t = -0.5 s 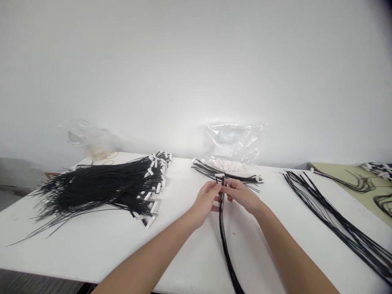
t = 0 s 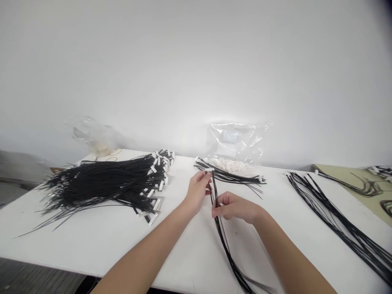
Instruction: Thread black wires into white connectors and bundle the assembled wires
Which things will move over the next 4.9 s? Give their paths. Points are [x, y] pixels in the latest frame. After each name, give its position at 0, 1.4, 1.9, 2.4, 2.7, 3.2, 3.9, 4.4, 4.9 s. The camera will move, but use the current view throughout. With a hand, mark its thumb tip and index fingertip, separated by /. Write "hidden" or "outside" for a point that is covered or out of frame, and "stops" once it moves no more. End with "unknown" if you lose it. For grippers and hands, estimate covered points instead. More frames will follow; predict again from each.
black wire harness with white connector: [219, 227] [212, 229] [215, 234] [209, 234] [206, 234] [202, 235] [207, 232] [202, 230] [202, 232]
small white connector: hidden [229, 184] [227, 183] [225, 179] [223, 185] [215, 183] [209, 179] [204, 177] [210, 180]
left hand: [211, 173]/[211, 179] [209, 173]/[219, 182] [213, 193]/[219, 188] [218, 179]/[220, 187] [220, 184]/[216, 190] [216, 181]/[213, 188] [210, 174]/[209, 181] [208, 174]/[206, 180] [212, 175]/[211, 180]
right hand: [215, 215]/[216, 217] [231, 185]/[224, 183] [228, 183]/[225, 182] [222, 183]/[224, 179] [219, 187]/[224, 185] [217, 193]/[223, 191] [212, 200]/[216, 207] [216, 190]/[215, 194] [261, 164]/[256, 163]

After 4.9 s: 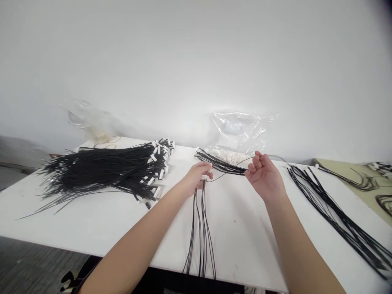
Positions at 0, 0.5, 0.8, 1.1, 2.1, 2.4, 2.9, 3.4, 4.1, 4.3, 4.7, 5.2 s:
small white connector: [211, 170] [214, 169] [216, 170] [217, 171] [215, 173] [215, 175] [215, 174] [215, 175] [216, 175] [217, 176] [217, 176] [212, 171]
left hand: [213, 165]/[211, 169] [216, 166]/[214, 171] [218, 167]/[219, 172] [219, 169]/[221, 174] [217, 169]/[218, 175] [219, 170]/[218, 176] [218, 169]/[218, 176] [218, 171]/[219, 177] [219, 171]/[218, 176] [219, 172]/[219, 177] [220, 172]/[219, 177] [213, 166]/[214, 171]
right hand: [264, 155]/[259, 153] [276, 155]/[274, 151] [239, 167]/[240, 166] [234, 170]/[233, 171] [232, 174]/[231, 175] [231, 174]/[229, 175] [230, 176]/[226, 175] [229, 178]/[226, 176] [229, 176]/[226, 176] [228, 176]/[226, 176] [228, 176]/[225, 175] [213, 194]/[209, 196]

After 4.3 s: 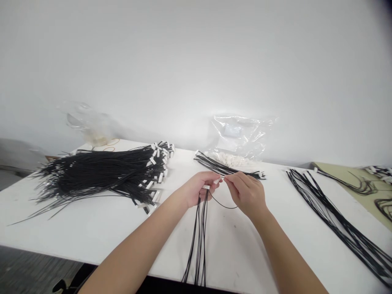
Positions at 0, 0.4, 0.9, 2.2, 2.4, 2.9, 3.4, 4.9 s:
small white connector: [217, 180] [218, 181] [213, 175] [214, 177] [215, 177] [215, 178] [215, 177] [213, 171]
left hand: [220, 176]/[219, 181] [221, 177]/[220, 181] [213, 170]/[214, 175] [215, 172]/[216, 177] [216, 172]/[217, 177] [216, 172]/[217, 178] [216, 173]/[216, 178] [216, 169]/[215, 173]
right hand: [229, 181]/[226, 180] [228, 180]/[226, 179] [214, 199]/[210, 201] [213, 194]/[210, 196] [212, 193]/[212, 196] [216, 192]/[211, 193] [216, 192]/[214, 193] [273, 159]/[267, 175]

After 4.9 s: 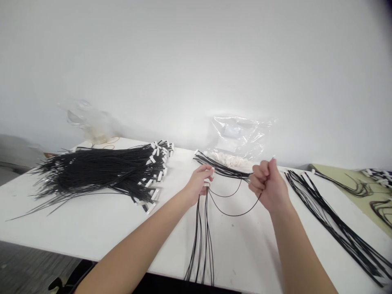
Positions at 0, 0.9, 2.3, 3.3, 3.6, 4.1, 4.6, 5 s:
small white connector: [213, 170] [217, 172] [216, 176] stops
left hand: [215, 169]/[214, 173] [219, 171]/[218, 175] [217, 173]/[217, 177] [217, 174]/[215, 178] [218, 175]/[214, 179] [219, 174]/[217, 179] [220, 176]/[216, 179] [219, 172]/[217, 177]
right hand: [271, 159]/[265, 175] [224, 178]/[227, 189] [222, 180]/[226, 187] [223, 179]/[229, 185] [222, 179]/[226, 186] [222, 176]/[220, 186] [222, 177]/[223, 190] [221, 178]/[221, 186]

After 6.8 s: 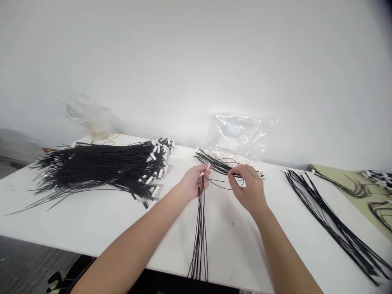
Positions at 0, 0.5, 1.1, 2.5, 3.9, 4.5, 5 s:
small white connector: [208, 167] [208, 167] [204, 166] [213, 169] [219, 170] [209, 168] [210, 168]
left hand: [209, 164]/[210, 168] [209, 164]/[210, 167] [204, 163]/[205, 166] [215, 167]/[214, 171] [221, 170]/[219, 174] [211, 165]/[210, 169] [212, 166]/[211, 170]
right hand: [233, 176]/[232, 175] [213, 192]/[208, 198] [238, 169]/[239, 169] [227, 177]/[223, 177] [230, 177]/[226, 178] [213, 192]/[208, 193] [215, 193]/[210, 192]

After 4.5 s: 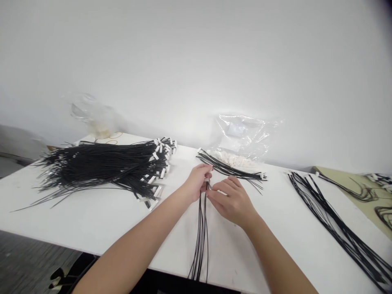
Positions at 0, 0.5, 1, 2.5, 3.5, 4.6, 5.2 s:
small white connector: [211, 168] [213, 169] [211, 169] [217, 169] [216, 169] [222, 173] [223, 172]
left hand: [214, 166]/[212, 170] [215, 167]/[214, 171] [214, 167]/[213, 171] [218, 166]/[218, 171] [218, 167]/[217, 172] [223, 172]/[221, 176] [223, 171]/[222, 176]
right hand: [216, 193]/[211, 194] [217, 194]/[213, 193] [284, 165]/[275, 162] [233, 179]/[232, 182] [234, 180]/[233, 183] [232, 180]/[229, 180] [233, 179]/[230, 177]

